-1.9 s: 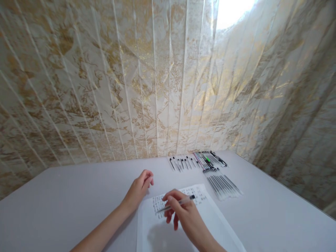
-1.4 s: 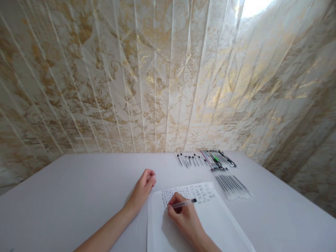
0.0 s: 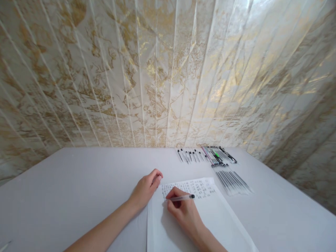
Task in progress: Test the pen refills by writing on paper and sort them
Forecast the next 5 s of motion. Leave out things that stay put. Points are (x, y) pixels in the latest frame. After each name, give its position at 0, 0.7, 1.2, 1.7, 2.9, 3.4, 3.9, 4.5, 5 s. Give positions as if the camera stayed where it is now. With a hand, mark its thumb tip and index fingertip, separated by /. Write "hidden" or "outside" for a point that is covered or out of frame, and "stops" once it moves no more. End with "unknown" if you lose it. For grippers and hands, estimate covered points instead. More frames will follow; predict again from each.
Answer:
clear pen with black end: (180, 198) (180, 197) (181, 197) (181, 196) (182, 197) (191, 193) (179, 198) (198, 170) (244, 180)
left hand: (160, 177)/(162, 181) (160, 179)/(162, 182) (161, 179)/(162, 182) (161, 179)/(162, 182) (161, 180)/(163, 183) (167, 186)/(168, 190) (173, 201)/(171, 195) (171, 202)/(175, 192) (170, 197)/(174, 193)
right hand: (171, 203)/(169, 205) (171, 203)/(170, 205) (171, 203)/(170, 206) (171, 203)/(171, 205) (172, 204)/(171, 206) (177, 190)/(177, 191) (166, 198)/(166, 200) (196, 172)/(194, 177) (244, 175)/(244, 181)

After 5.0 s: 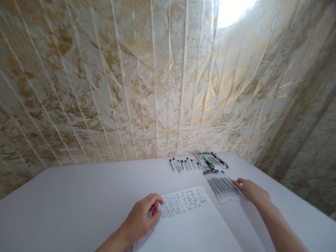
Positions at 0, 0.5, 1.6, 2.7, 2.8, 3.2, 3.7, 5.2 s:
black pen refill: (172, 165) (172, 165) (173, 166) (152, 186) (151, 188) (149, 193) (150, 192) (149, 189)
clear plastic refill sleeve: hidden hidden (174, 167) (155, 185) (155, 187) (150, 193) (166, 171) (173, 176)
left hand: (158, 213)/(162, 208) (155, 208)/(159, 206) (174, 165)/(176, 163) (149, 187)/(149, 189) (148, 189)/(148, 191) (147, 192)/(147, 194) (142, 193)/(144, 196) (144, 189)/(141, 195)

